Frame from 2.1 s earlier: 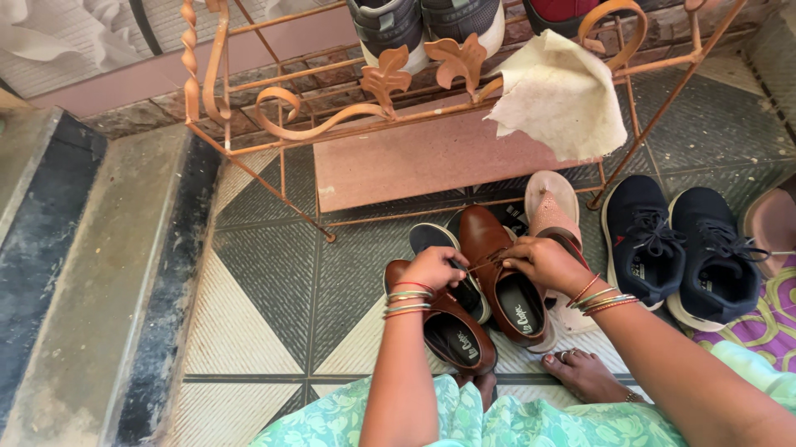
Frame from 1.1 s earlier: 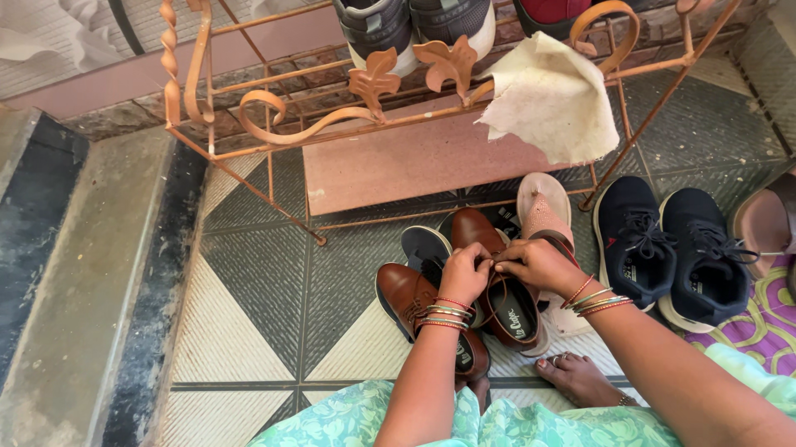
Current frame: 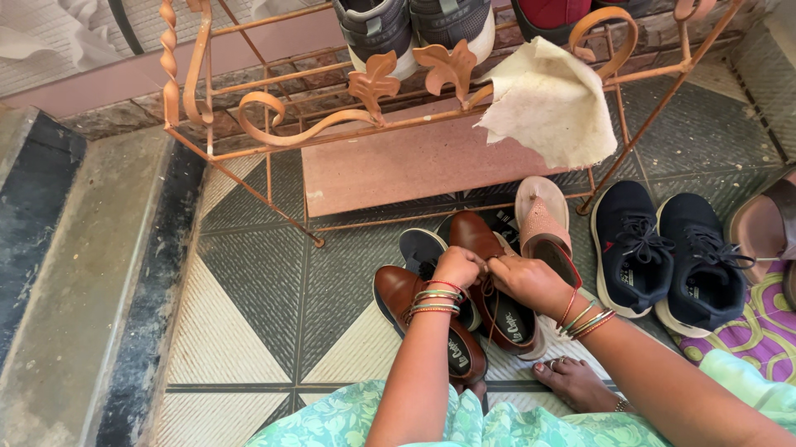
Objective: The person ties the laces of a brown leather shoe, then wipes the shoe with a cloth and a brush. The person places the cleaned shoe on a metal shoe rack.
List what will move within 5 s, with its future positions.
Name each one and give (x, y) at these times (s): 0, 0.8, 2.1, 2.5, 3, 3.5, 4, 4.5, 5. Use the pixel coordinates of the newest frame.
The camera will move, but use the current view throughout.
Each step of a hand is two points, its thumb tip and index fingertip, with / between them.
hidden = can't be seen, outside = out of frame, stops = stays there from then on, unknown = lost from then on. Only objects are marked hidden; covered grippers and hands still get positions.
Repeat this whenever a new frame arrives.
left hand: (476, 268)/(485, 267) (491, 266)/(481, 277) (472, 255)/(469, 250) (458, 248)/(458, 245) (474, 272)/(469, 275) (493, 287)/(481, 284) (484, 270)/(481, 278) (484, 285)/(478, 285) (492, 295)/(482, 291)

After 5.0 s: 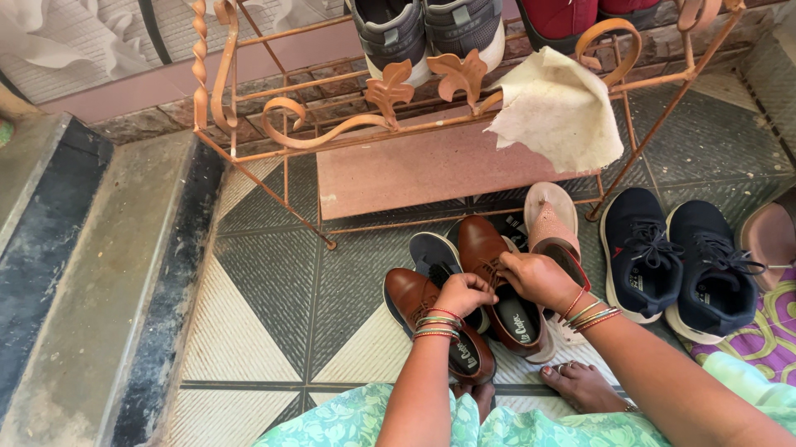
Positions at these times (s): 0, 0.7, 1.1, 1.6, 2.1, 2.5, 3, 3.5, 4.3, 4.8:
left hand: (498, 297)/(489, 293) (497, 291)/(496, 264) (486, 276)/(490, 267) (469, 270)/(471, 266) (454, 268)/(456, 259) (479, 253)/(480, 263) (490, 267)/(488, 272) stops
right hand: (501, 274)/(508, 266) (501, 276)/(508, 268) (501, 275)/(505, 268) (500, 276)/(507, 268) (500, 276)/(507, 268) (502, 278)/(508, 269) (516, 256)/(510, 247) (506, 276)/(513, 266) (515, 246)/(507, 231) (504, 277)/(502, 267)

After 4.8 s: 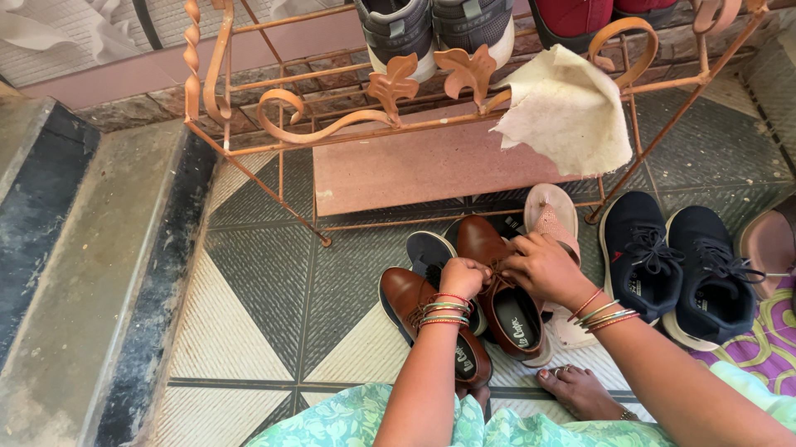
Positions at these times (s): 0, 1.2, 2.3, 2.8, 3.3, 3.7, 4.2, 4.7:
left hand: (489, 271)/(490, 273) (491, 269)/(493, 270) (492, 272)/(494, 271) (489, 299)/(499, 269) (503, 277)/(497, 274) (494, 275)/(490, 275) stops
right hand: (506, 278)/(504, 268) (501, 271)/(494, 262) (509, 254)/(506, 247) (515, 256)/(509, 246) (519, 260)/(518, 260) (512, 273)/(512, 282) (513, 253)/(497, 247) (507, 266)/(499, 261)

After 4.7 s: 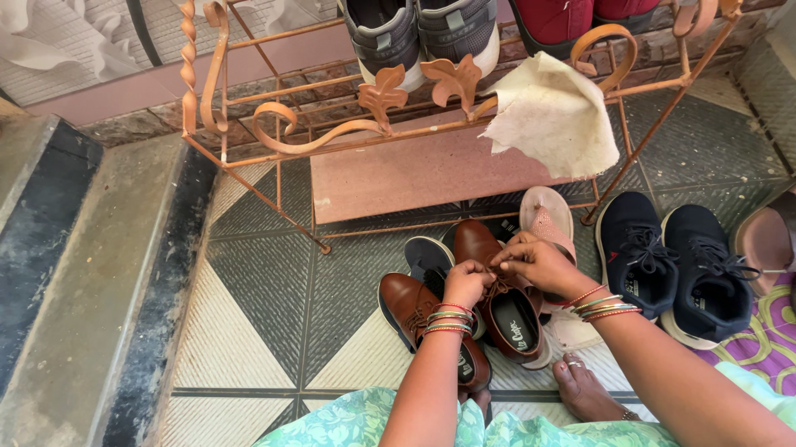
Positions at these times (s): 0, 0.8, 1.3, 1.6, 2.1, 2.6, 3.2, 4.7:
right hand: (504, 269)/(497, 264) (512, 285)/(516, 285) (506, 293)/(507, 284) (511, 285)/(509, 276) (511, 277)/(526, 267) (511, 292)/(520, 288) (509, 271)/(511, 270) (507, 284)/(511, 274)

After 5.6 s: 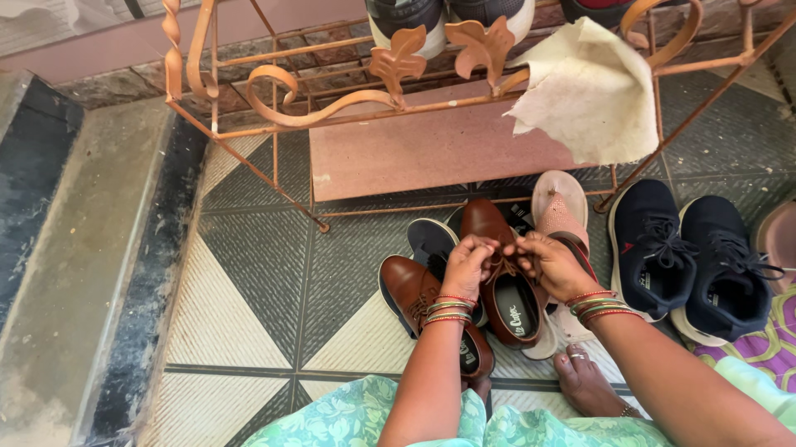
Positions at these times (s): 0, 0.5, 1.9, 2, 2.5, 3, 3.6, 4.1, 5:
brown leather lace-up shoe: (501, 272) (504, 271) (502, 272) (504, 273) (513, 255) (488, 267) (436, 243) (417, 241) (401, 264)
left hand: (490, 248)/(484, 250) (501, 245)/(502, 255) (507, 257)/(486, 262) (497, 253)/(481, 261) (442, 222)/(421, 221) (449, 302)/(447, 274) (425, 304)/(424, 281) (431, 307)/(407, 285) (391, 259)/(383, 253)
right hand: (524, 241)/(519, 249) (510, 239)/(517, 257) (523, 254)/(529, 265) (518, 285)/(531, 259) (556, 239)/(534, 226) (523, 207)/(478, 211) (426, 253)/(453, 161) (433, 270)/(423, 233) (474, 222)/(473, 191)

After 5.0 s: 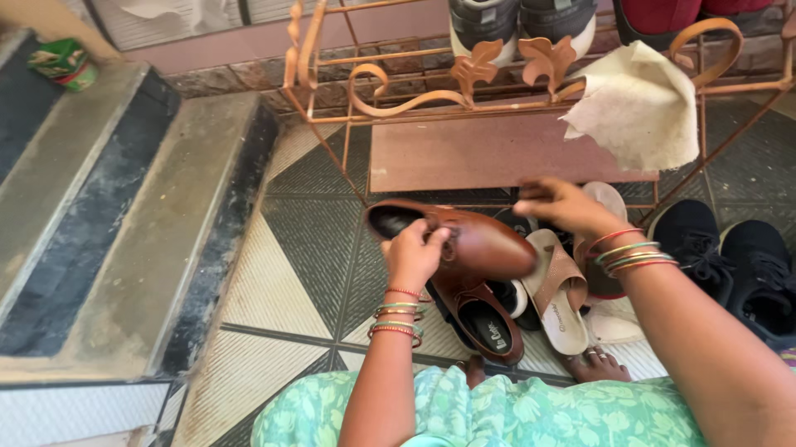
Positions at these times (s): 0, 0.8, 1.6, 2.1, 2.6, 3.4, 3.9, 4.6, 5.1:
brown leather lace-up shoe: (454, 241) (393, 200) (395, 194) (412, 199) (435, 215) (429, 199) (437, 210) (448, 213) (443, 218)
oval red and white shoe brush: (601, 276) (601, 276) (612, 272) (616, 270) (476, 206) (498, 265) (502, 233) (455, 215) (495, 151)
left hand: (446, 234)/(438, 231) (372, 211)/(371, 205) (369, 208)/(376, 203) (391, 205)/(395, 207) (385, 215)/(419, 205) (387, 223)/(424, 197) (421, 220)/(428, 204) (423, 226)/(448, 218) (397, 228)/(437, 222)
right hand: (522, 212)/(523, 187) (556, 217)/(556, 205) (553, 247)/(558, 241) (586, 269)/(626, 249) (483, 205)/(482, 162) (480, 273)/(434, 245) (480, 234)/(458, 189) (452, 246)/(423, 207) (475, 182)/(468, 139)

